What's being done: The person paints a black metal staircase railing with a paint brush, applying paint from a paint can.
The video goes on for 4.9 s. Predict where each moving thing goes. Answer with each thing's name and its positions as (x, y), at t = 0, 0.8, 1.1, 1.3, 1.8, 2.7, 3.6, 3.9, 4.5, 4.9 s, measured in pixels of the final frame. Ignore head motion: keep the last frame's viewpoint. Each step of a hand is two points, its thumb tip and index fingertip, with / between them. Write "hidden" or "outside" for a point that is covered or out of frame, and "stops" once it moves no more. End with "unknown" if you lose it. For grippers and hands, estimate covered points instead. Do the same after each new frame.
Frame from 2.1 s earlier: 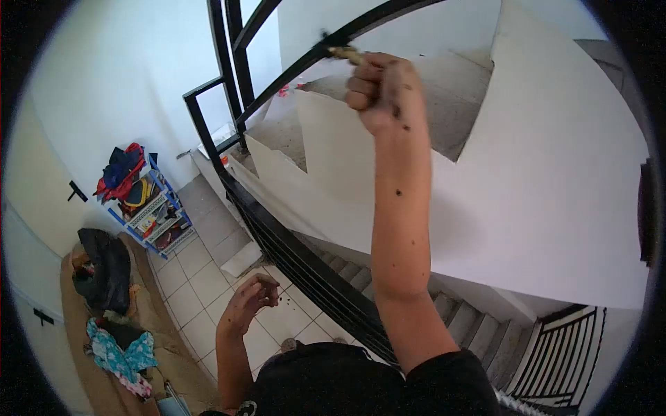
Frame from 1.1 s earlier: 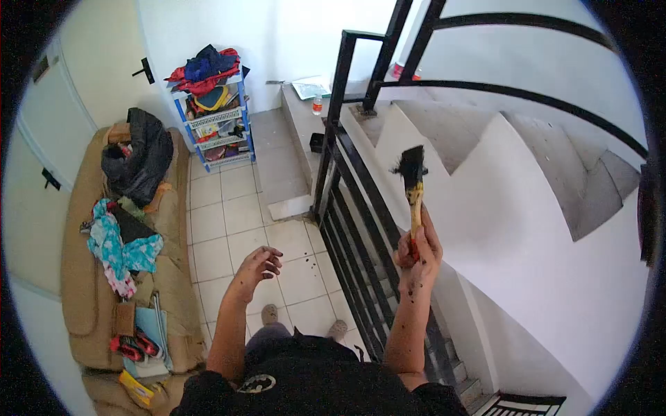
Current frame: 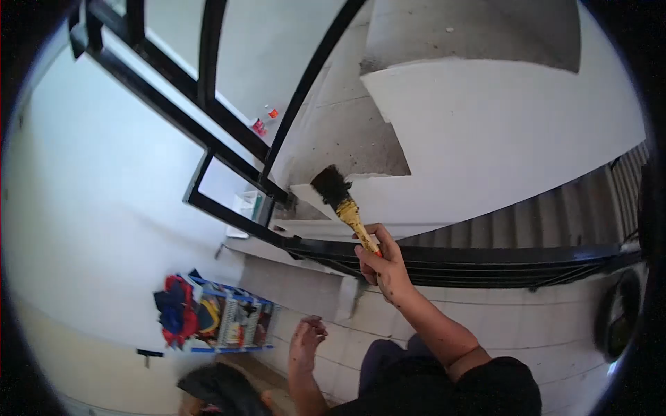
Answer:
paint brush with yellow handle: (349, 212) (304, 167) (310, 150) (307, 148) (323, 123) (324, 110) (337, 85) (319, 116) (299, 146) (286, 160)
left hand: (305, 323)/(317, 318) (288, 276)/(300, 277) (293, 278)/(304, 279) (296, 283)/(308, 282) (303, 285)/(315, 285) (298, 281)/(310, 280) (281, 287)/(294, 285) (288, 286)/(301, 285) (285, 282)/(298, 280) (268, 263)/(280, 264)
right hand: (356, 247)/(360, 235) (305, 184)/(308, 164) (313, 173)/(319, 150) (308, 171)/(309, 152) (326, 153)/(330, 128) (324, 141)/(327, 120) (334, 114)/(343, 92) (319, 145)/(325, 123) (299, 161)/(306, 147) (282, 175)/(295, 160)

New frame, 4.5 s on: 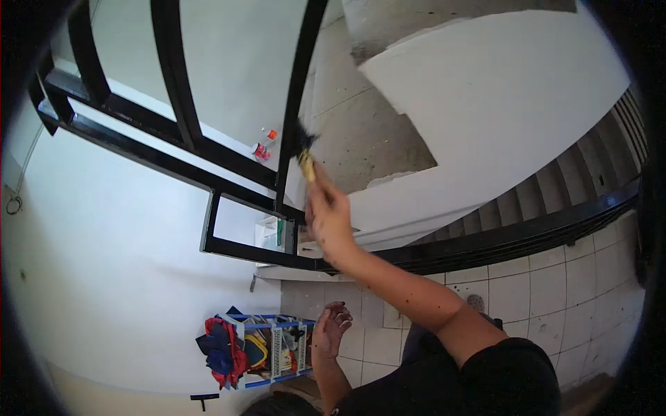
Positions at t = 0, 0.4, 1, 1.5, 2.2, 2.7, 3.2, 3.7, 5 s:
paint brush with yellow handle: (306, 163) (296, 182) (285, 177) (277, 203) (271, 218) (262, 236) (286, 208) (265, 206) (216, 155)
left hand: (328, 310)/(340, 304) (304, 293)/(317, 291) (296, 275)/(308, 274) (296, 271)/(307, 271) (285, 276)/(298, 274) (279, 290)/(294, 287) (286, 299)/(297, 298) (290, 291)/(301, 290) (288, 290)/(307, 290)
right hand: (310, 181)/(314, 163) (296, 200)/(306, 180) (282, 189)/(299, 172) (274, 217)/(290, 198) (271, 231)/(282, 216) (266, 257)/(276, 237) (289, 235)/(298, 214) (269, 223)/(279, 217) (244, 164)/(208, 165)

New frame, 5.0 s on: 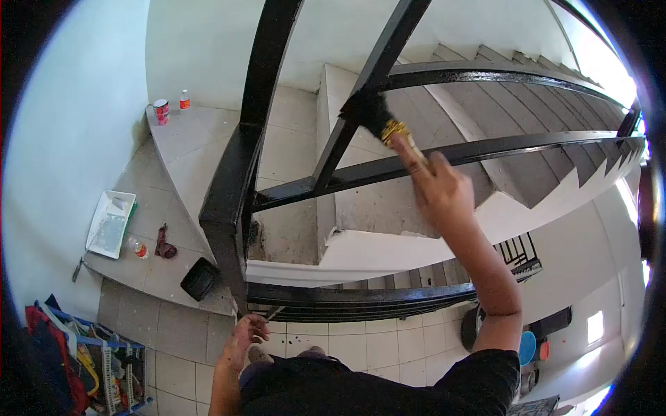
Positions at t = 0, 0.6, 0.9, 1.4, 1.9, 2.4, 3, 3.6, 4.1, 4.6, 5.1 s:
paint brush with yellow handle: (394, 133) (382, 160) (377, 170) (400, 142) (385, 152) (365, 172) (340, 204) (402, 211) (432, 272) (450, 293) (456, 304)
left hand: (245, 319)/(263, 321) (257, 324)/(258, 320) (246, 319)/(256, 319) (247, 322)/(256, 322) (246, 324)/(255, 324) (243, 330)/(253, 330) (258, 331)/(267, 333) (292, 346)/(292, 341) (358, 322)/(347, 314) (435, 304)/(424, 283) (494, 307)/(472, 275)
right hand: (417, 172)/(396, 136) (408, 196)/(385, 163) (407, 199)/(380, 170) (420, 192)/(400, 153) (404, 199)/(390, 158) (383, 213)/(367, 176) (364, 235)/(342, 210) (416, 238)/(405, 215) (446, 278)/(429, 295) (460, 293)/(450, 314) (466, 303)/(455, 322)

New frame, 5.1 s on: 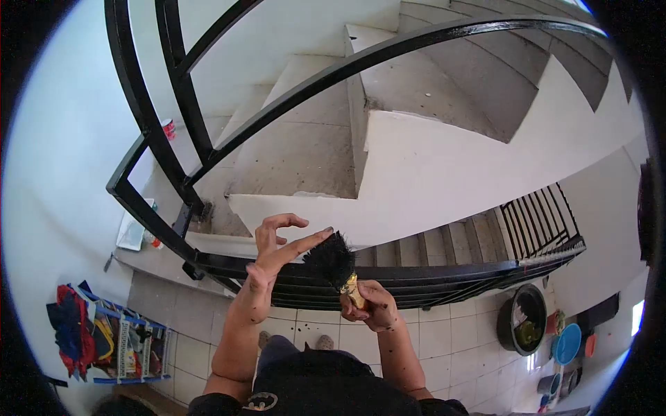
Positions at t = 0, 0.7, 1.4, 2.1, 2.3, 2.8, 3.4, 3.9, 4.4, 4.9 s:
paint brush with yellow handle: (348, 281) (231, 262) (208, 208) (214, 198) (216, 194) (222, 187) (208, 195) (214, 190) (202, 182) (201, 179)
left hand: (251, 268)/(323, 232) (162, 246)/(187, 237) (147, 274)/(165, 268) (152, 271)/(174, 270) (154, 273)/(178, 272) (156, 275)/(181, 274) (165, 275)/(188, 276) (163, 276)/(187, 275) (164, 276)/(187, 276) (171, 279)/(186, 276)
right hand: (364, 281)/(349, 306) (237, 281)/(245, 269) (206, 220)/(212, 220) (208, 212)/(215, 210) (209, 208)/(215, 208) (214, 203)/(220, 204) (203, 211)/(214, 207) (207, 204)/(216, 200) (196, 201)/(208, 193) (198, 193)/(208, 184)

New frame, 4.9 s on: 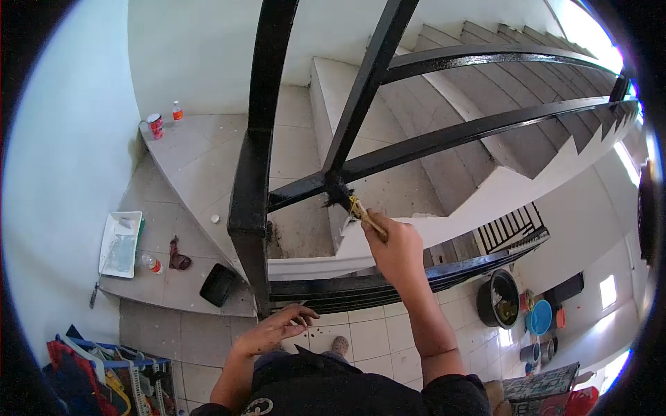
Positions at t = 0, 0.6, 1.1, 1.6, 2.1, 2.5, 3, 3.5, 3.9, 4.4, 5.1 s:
paint brush with yellow handle: (355, 207) (365, 196) (373, 162) (392, 173) (310, 337) (224, 310) (223, 292) stops
clear plastic bottle with red label: (152, 264) (152, 264) (152, 264) (152, 264) (152, 264) (152, 264) (152, 264) (152, 264) (152, 264) (152, 259) (56, 236)
left hand: (307, 328)/(314, 317) (308, 327)/(314, 313) (306, 326)/(315, 315) (298, 333)/(304, 320) (269, 353)/(266, 346) (235, 362)/(234, 364) (254, 412)/(257, 411) (210, 364)/(204, 358) (162, 284)/(146, 276) (157, 260)/(148, 255) (61, 246)/(52, 213)
right hand: (369, 225)/(372, 214) (375, 221)/(378, 209) (395, 182)/(399, 173) (403, 196)/(406, 189) (327, 347)/(314, 335) (226, 314)/(226, 320) (218, 296)/(222, 305) (205, 292)/(207, 289) (201, 224)/(205, 212) (198, 223)/(203, 211) (214, 222)/(217, 215)

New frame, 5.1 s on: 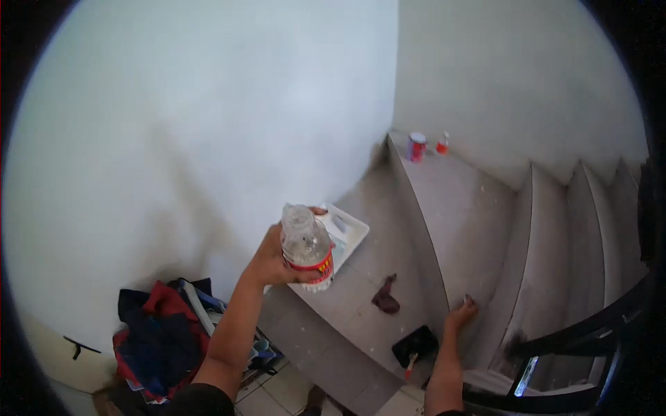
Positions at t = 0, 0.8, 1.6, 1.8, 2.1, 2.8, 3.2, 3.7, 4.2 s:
clear plastic bottle with red label: (307, 250) outside outside outside outside (311, 405) (318, 409) (345, 356) (361, 334)
white bottle cap: (466, 301) hidden hidden hidden hidden hidden hidden (349, 351) (360, 331)
left hand: (320, 278)/(315, 212) outside outside outside outside outside/(302, 387) outside/(324, 396) (351, 366)/(348, 344) (372, 341)/(364, 322)
right hand: (464, 303)/(469, 296) outside outside outside outside (298, 395)/(315, 390) (311, 406)/(328, 404) (397, 371)/(409, 373) (422, 359)/(429, 358)

